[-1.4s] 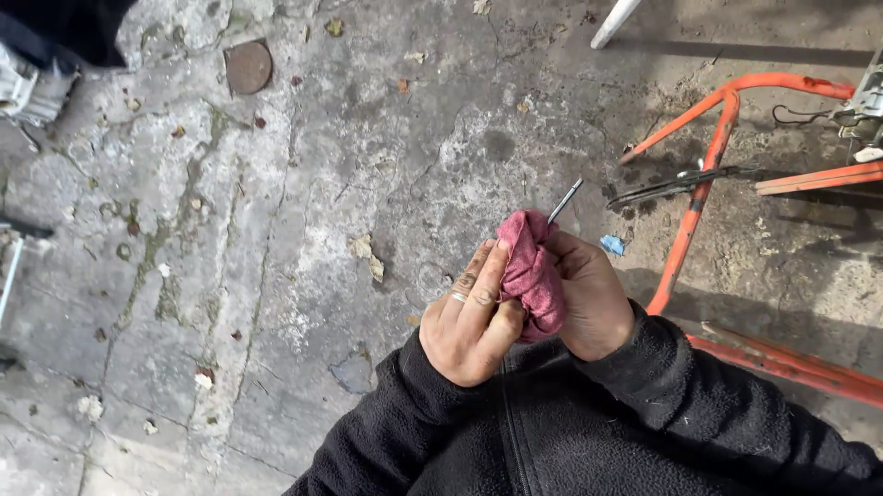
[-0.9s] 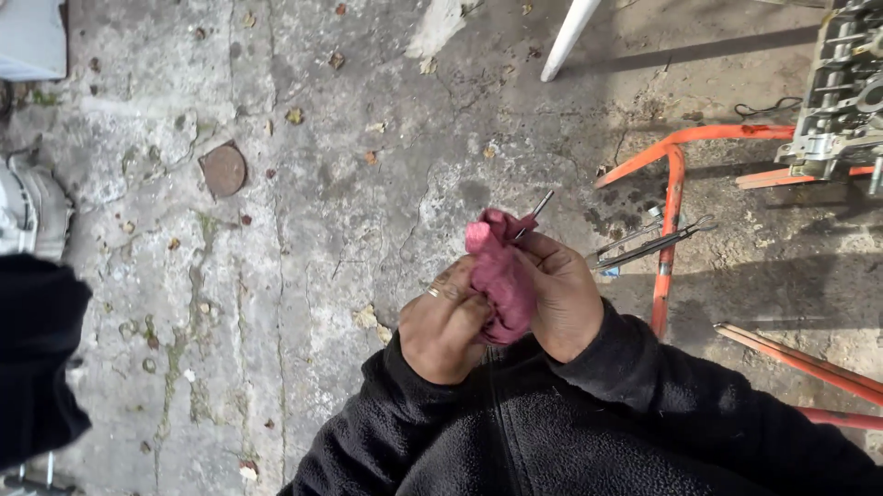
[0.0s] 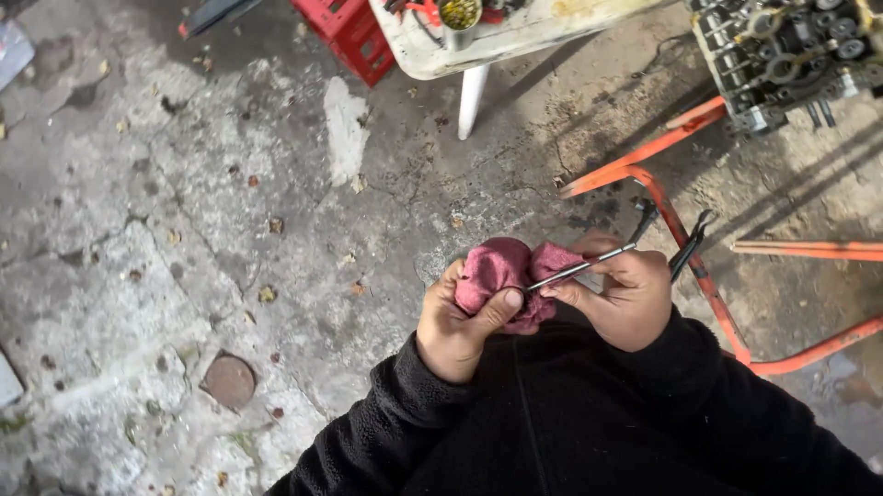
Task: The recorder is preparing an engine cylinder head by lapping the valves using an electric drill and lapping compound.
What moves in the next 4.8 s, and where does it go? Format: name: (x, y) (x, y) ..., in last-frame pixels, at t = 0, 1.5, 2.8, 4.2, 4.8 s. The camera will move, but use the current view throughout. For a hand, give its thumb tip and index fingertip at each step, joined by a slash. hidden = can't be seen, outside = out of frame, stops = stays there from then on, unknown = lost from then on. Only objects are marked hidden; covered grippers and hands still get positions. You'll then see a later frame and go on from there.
pink cloth rag: (505, 280) (764, 79) (767, 88) (765, 96) (779, 97)
metal engine valve: (575, 269) outside outside outside (882, 103)
left hand: (514, 296)/(511, 266) (768, 87)/(772, 72) (756, 130)/(779, 90) (747, 144)/(781, 110) (767, 149)/(799, 114)
right hand: (554, 287)/(561, 261) outside outside outside (875, 107)/(858, 98)

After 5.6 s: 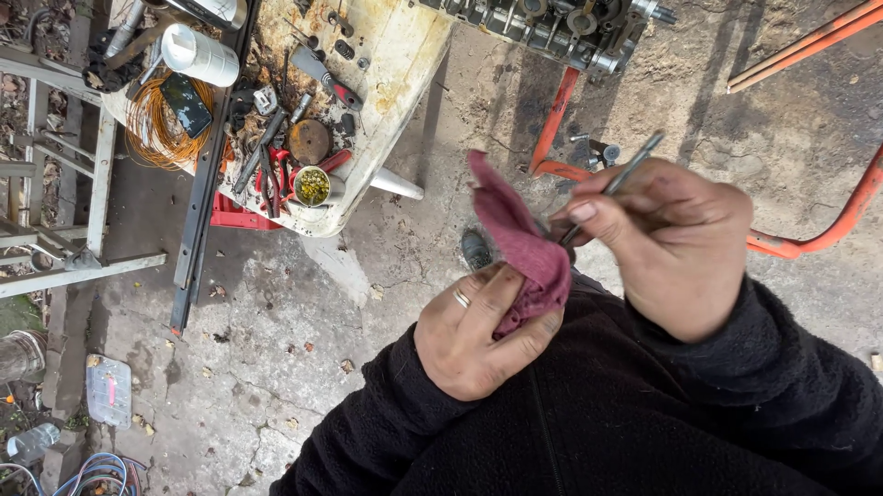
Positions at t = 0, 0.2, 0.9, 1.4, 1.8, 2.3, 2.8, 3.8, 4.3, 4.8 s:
pink cloth rag: (526, 256) (494, 276) (549, 352) (554, 356) (554, 359) (557, 365) (557, 370) (515, 353) (377, 225) (362, 101)
metal engine valve: (604, 193) (626, 204) (616, 219) (618, 215) (619, 219) (621, 225) (618, 230) (647, 194) (604, 226) (627, 292)
left hand: (530, 323)/(554, 302) (520, 309)/(514, 284) (510, 352)/(545, 271) (508, 358)/(541, 263) (512, 358)/(545, 268) (513, 360)/(549, 272) (514, 364)/(553, 273) (498, 333)/(536, 287) (388, 235)/(403, 204) (378, 108)/(367, 94)
right hand: (579, 208)/(585, 205) (599, 211)/(605, 200) (583, 225)/(600, 211) (577, 226)/(603, 208) (584, 229)/(610, 209) (580, 237)/(605, 219) (570, 244)/(609, 219) (613, 203)/(636, 199) (598, 223)/(595, 214) (625, 278)/(623, 281)

